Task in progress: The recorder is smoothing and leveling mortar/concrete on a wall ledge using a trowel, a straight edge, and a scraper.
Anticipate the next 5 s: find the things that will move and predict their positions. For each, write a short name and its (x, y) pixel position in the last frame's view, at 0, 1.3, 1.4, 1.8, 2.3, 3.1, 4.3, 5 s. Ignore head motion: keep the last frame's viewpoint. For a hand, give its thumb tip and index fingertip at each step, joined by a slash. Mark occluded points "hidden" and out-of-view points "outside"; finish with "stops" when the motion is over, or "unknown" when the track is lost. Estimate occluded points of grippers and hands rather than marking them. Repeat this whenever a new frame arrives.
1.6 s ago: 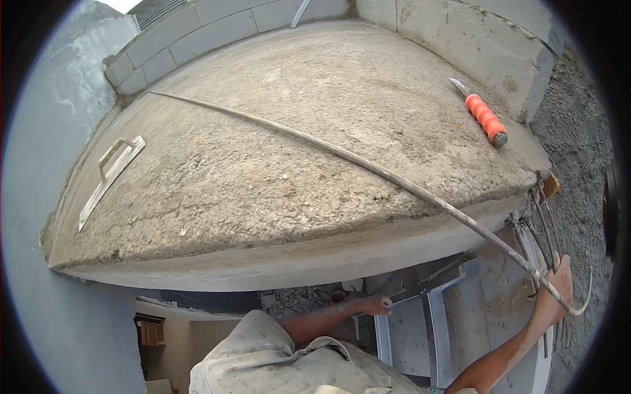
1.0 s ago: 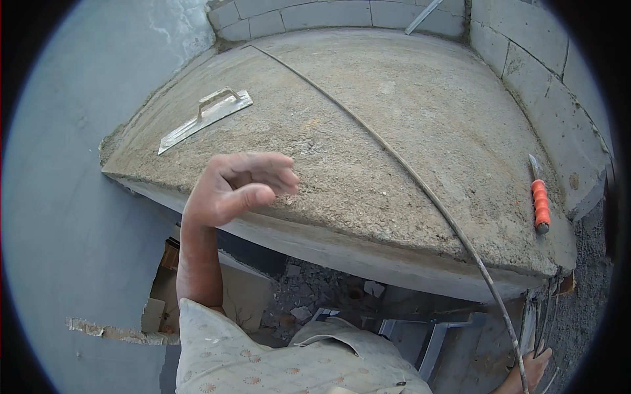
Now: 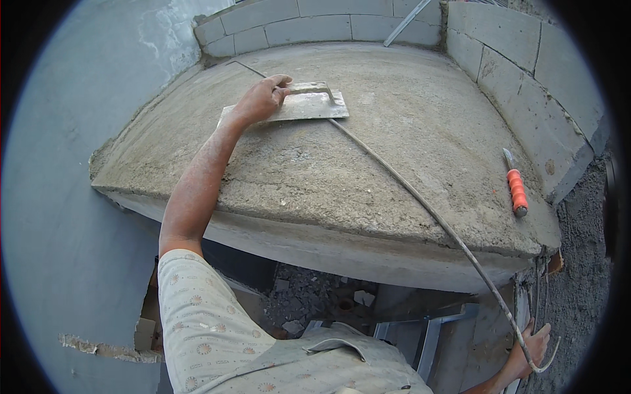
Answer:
metal plastering trowel: (291, 104) (315, 113) (315, 113) (315, 113) (315, 113) (315, 113) (314, 137) (259, 148)
chisel with orange handle: (516, 183) (516, 183) (516, 183) (516, 183) (514, 183) (431, 121) (306, 85) (244, 110)
left hand: (289, 89)/(286, 82) outside outside (479, 310)/(498, 283) (519, 220)/(514, 193) (415, 127)/(429, 113) (307, 117)/(303, 102) (254, 133)/(246, 128)
right hand: (536, 322)/(549, 328) (532, 323)/(546, 328) (533, 321)/(546, 325) (529, 328)/(541, 335) (525, 322)/(537, 327) (531, 328)/(543, 333) (536, 323)/(550, 328) (491, 355)/(518, 333)

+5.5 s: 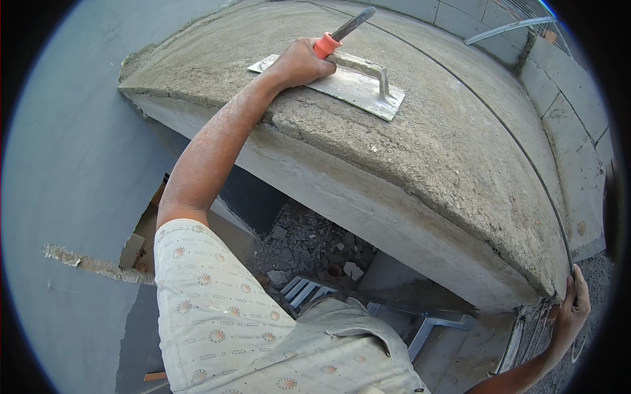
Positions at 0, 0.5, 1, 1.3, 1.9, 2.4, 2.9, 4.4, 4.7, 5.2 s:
metal plastering trowel: (335, 83) (340, 85) (320, 76) (325, 78) (340, 87) (327, 87) (323, 84) (466, 141) (474, 145) (457, 134)
chisel with orange handle: (330, 42) (322, 42) (289, 32) (298, 38) (321, 44) (305, 43) (301, 42) (464, 110) (469, 107) (462, 111)
long hooked steel rod: (483, 103) (477, 107) (497, 139) stops
left hand: (335, 69)/(324, 64) (327, 68)/(317, 65) (300, 53)/(295, 42) (310, 62)/(303, 51) (327, 68)/(324, 63) (315, 69)/(313, 64) (311, 66)/(308, 60) (469, 140)/(460, 105) (473, 136)/(470, 94) outside
right hand: (570, 282)/(575, 270) (558, 222)/(560, 219) (542, 347)/(551, 349) (516, 357)/(531, 356) (516, 365)/(526, 369) (513, 362)/(526, 363) (511, 366)/(524, 366) (515, 357)/(528, 363) stops

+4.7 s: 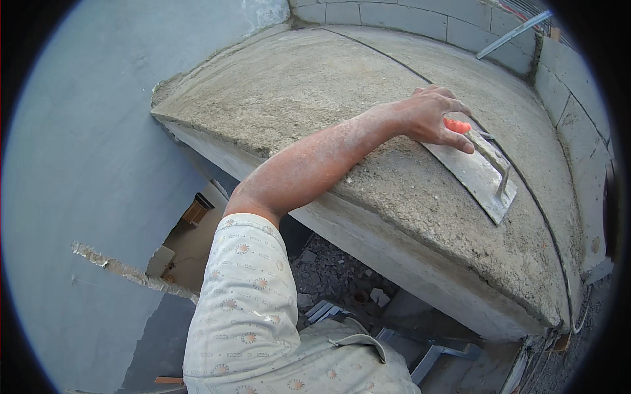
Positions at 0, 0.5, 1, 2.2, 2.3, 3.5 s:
left hand: (464, 156)/(462, 112) outside outside unknown
right hand: (521, 383)/(534, 393) (518, 387)/outside (521, 388)/outside (514, 393)/outside stops

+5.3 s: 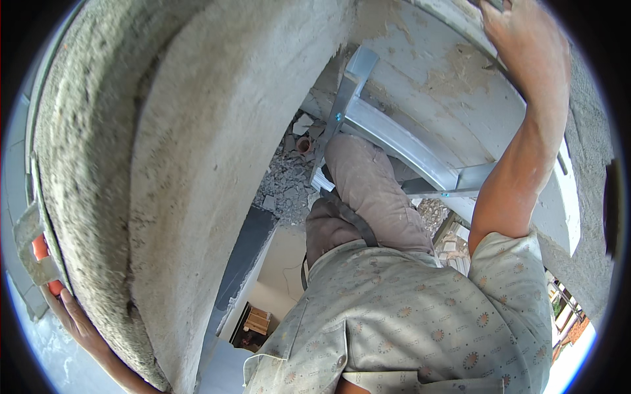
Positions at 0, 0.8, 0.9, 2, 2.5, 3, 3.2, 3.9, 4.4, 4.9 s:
metal plastering trowel: (41, 241) (41, 241) (41, 241) (41, 241) (41, 241) (41, 241) (41, 241) (41, 241) (58, 268) (73, 217)
chisel with orange handle: (41, 250) (41, 250) (41, 250) (41, 250) (41, 250) (41, 250) (41, 250) (41, 250) (47, 248) (61, 230)
left hand: (58, 290)/(44, 267) (81, 283)/(62, 271) (83, 285)/(66, 272) (59, 280)/(63, 267) (54, 285)/(61, 273) (81, 288)/(77, 281) (91, 281)/(86, 274) (103, 271)/(93, 265) (93, 242)/(104, 264) (108, 214)/(132, 239)

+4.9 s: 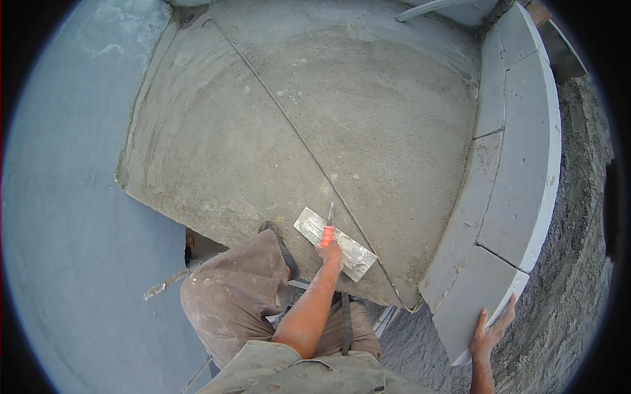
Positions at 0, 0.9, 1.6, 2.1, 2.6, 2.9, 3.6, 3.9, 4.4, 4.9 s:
metal plastering trowel: (336, 244) (264, 154) outside outside (231, 14) (244, 28) (284, 76) (341, 131) (370, 75) (508, 61)
chisel with orange handle: (328, 229) (242, 100) outside outside outside (207, 8) (213, 54) (271, 121) (342, 15) (522, 66)
long aluminium straight edge: (434, 6) (434, 6) (434, 6) (434, 6) hidden hidden hidden hidden hidden outside
left hand: (331, 236)/(321, 239) (245, 142)/(246, 145) outside (212, 4)/(211, 9) unknown
right hand: (488, 312)/(515, 295) (460, 322)/(498, 300) (562, 74)/(560, 83) unknown

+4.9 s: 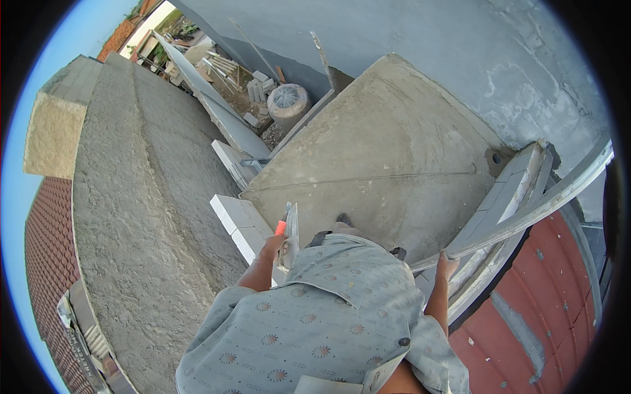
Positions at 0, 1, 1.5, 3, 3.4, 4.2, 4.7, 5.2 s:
metal plastering trowel: (291, 239) (294, 245) (309, 258) (323, 242) (352, 250) (375, 253) (364, 235) (344, 200)
chisel with orange handle: (282, 225) (280, 234) (298, 254) (303, 242) (340, 258) (355, 261) (347, 246) (329, 216)
long aluminium straight edge: (473, 246) (433, 134) (382, 102) (302, 102) (292, 149) (312, 177) (302, 173) (282, 157)
left hand: (287, 236)/(287, 239) (288, 242)/(290, 245) (308, 259)/(309, 263) (314, 243)/(318, 246) (352, 256)/(356, 258) (366, 255)/(372, 260) (356, 238)/(360, 243) (336, 205)/(344, 209)
right hand: (443, 250)/(452, 247) (417, 157)/(423, 155) (387, 127)/(393, 123) (356, 106)/(350, 100) (349, 117)/(344, 116) (353, 124)/(348, 125) (342, 131)/(339, 132) (336, 160)/(333, 164)

